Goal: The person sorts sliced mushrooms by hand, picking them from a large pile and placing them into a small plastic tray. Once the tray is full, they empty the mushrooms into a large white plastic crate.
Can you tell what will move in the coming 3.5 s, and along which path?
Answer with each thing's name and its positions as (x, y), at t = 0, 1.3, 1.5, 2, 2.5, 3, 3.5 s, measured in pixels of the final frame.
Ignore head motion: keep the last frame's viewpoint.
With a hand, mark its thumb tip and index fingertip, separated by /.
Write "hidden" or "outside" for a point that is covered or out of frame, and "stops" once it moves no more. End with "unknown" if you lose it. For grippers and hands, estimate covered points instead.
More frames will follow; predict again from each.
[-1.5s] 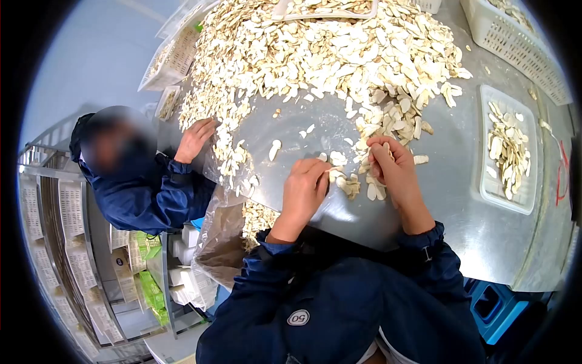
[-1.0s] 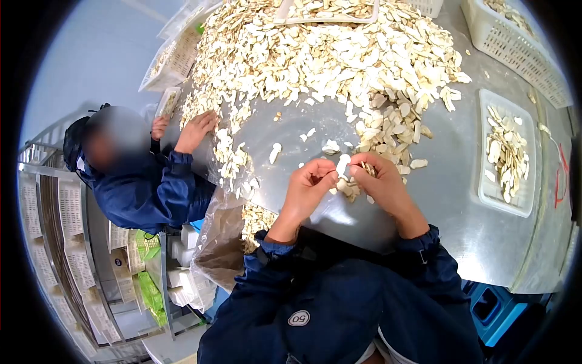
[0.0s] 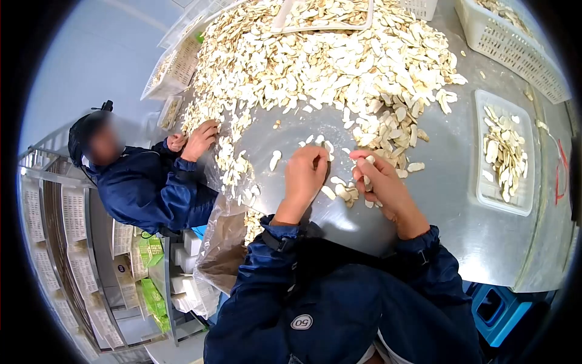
handful of mushroom slices: (367, 178) (374, 178) (404, 167) (420, 154) (405, 160) (415, 147) (418, 155)
left hand: (324, 158)/(323, 154) (328, 196)/(329, 188) (328, 194)/(328, 186) (379, 156)/(383, 147) (362, 149)/(363, 140) (387, 171)/(390, 160) (385, 173)/(383, 162)
right hand: (362, 160)/(351, 158) (367, 158)/(358, 160) (399, 141)/(389, 142) (420, 132)/(411, 132) (402, 139)/(392, 141) (417, 133)/(410, 134) (415, 133)/(409, 135)

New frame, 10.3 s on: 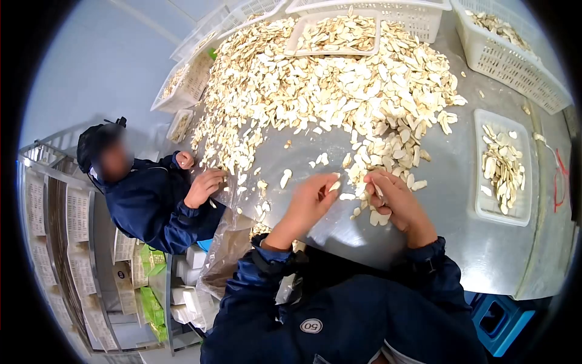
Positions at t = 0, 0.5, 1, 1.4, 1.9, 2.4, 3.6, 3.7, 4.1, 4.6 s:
handful of mushroom slices: (377, 189) (390, 180) (390, 182) (390, 180) (390, 179) (388, 177) (391, 185) (396, 182) stops
oblong white mushroom slice: hidden hidden (342, 171) (349, 169) (360, 166) (373, 182) hidden hidden hidden hidden
left hand: (336, 196)/(338, 178) (346, 183)/(346, 175) (340, 178)/(340, 171) (355, 170)/(354, 163) (354, 172)/(354, 162) (368, 187)/(368, 182) (352, 153)/(353, 149) (351, 158)/(354, 152) (348, 158)/(350, 154) (361, 147)/(361, 141)
right hand: (374, 177)/(367, 181) (389, 165)/(380, 169) (388, 166)/(380, 169) (388, 165)/(383, 169) (374, 178)/(371, 176) (380, 177)/(380, 172) (396, 164)/(381, 165) (397, 167)/(386, 168) (391, 171)/(383, 172) (396, 166)/(389, 170)

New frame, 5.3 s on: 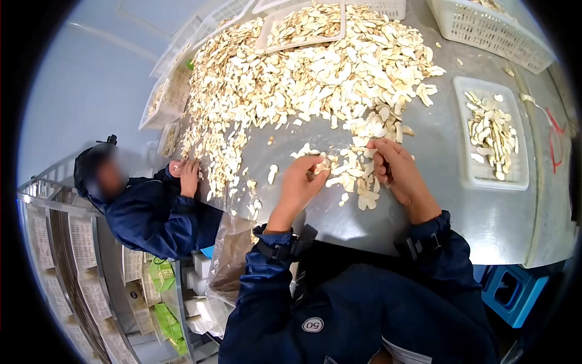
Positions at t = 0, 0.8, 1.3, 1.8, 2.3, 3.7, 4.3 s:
handful of mushroom slices: (385, 165) (374, 168) (373, 169) (377, 166) (382, 164) (375, 159) (373, 167)
small pale mushroom slice: (321, 167) (296, 175) hidden hidden hidden hidden hidden
small pale mushroom slice: hidden hidden (334, 175) (293, 172) hidden hidden hidden
left hand: (326, 172)/(323, 161) (297, 180)/(292, 172) (336, 183)/(334, 176) (298, 182)/(290, 170) (366, 203)/(367, 189) (315, 189)/(311, 185) (331, 174)/(329, 164)
right hand: (377, 142)/(370, 148) (367, 153)/(361, 158) (365, 155)/(361, 158) (372, 151)/(365, 153) (377, 147)/(370, 148) (370, 156)/(363, 154) (369, 151)/(359, 151)

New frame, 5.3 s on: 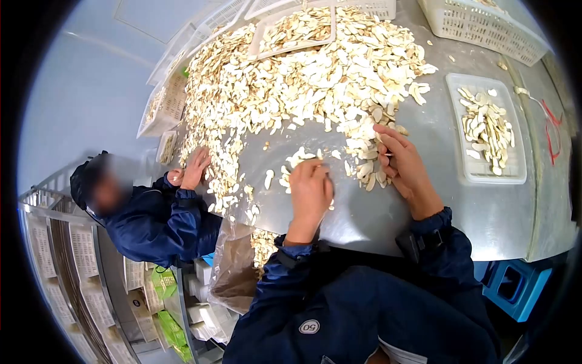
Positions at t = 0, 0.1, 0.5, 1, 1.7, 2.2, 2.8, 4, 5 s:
handful of mushroom slices: (387, 156) (386, 155) (389, 158) (400, 155) hidden hidden hidden hidden hidden
thin cream mushroom slice: hidden hidden (354, 165) (365, 173) hidden hidden hidden hidden hidden
left hand: (327, 179)/(326, 168) (325, 177)/(326, 167) (352, 173)/(350, 165) (362, 181)/(362, 175) (372, 191)/(373, 181) (384, 189)/(391, 181) (317, 185)/(316, 180) (346, 182)/(346, 175) (372, 211)/(368, 215)
right hand: (385, 135)/(373, 134) (385, 135)/(375, 134) (384, 133)/(379, 138) (399, 130)/(395, 129) (403, 130)/(397, 128) (405, 130)/(399, 126) (359, 178)/(359, 173) (362, 177)/(362, 173) (375, 160)/(381, 162)

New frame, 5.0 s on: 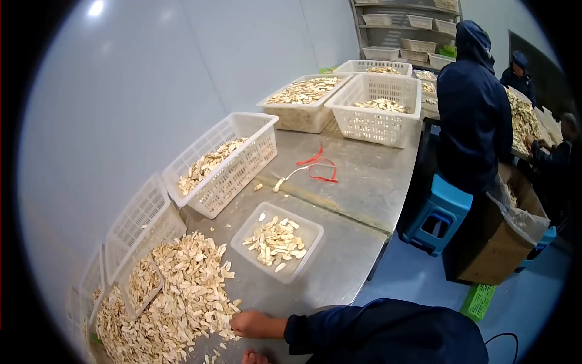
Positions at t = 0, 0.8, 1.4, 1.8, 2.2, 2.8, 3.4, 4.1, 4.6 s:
handful of mushroom slices: hidden (257, 362) (253, 363) (250, 363) (255, 363) (243, 363) stops
left hand: (253, 353)/(253, 355) (235, 354)/(242, 346) (232, 360)/(243, 349) (239, 357)/(243, 354) (244, 357)/(247, 351) (242, 357)/(242, 351) (243, 356)/(245, 348) (237, 359)/(243, 354) (235, 359)/(241, 356)
right hand: (236, 329)/(240, 327) (233, 347)/(238, 347) outside (250, 317)/(247, 316) (245, 330)/(244, 328) (246, 360)/(238, 357) (247, 360)/(238, 356) (225, 328)/(222, 323) (223, 332)/(225, 328)

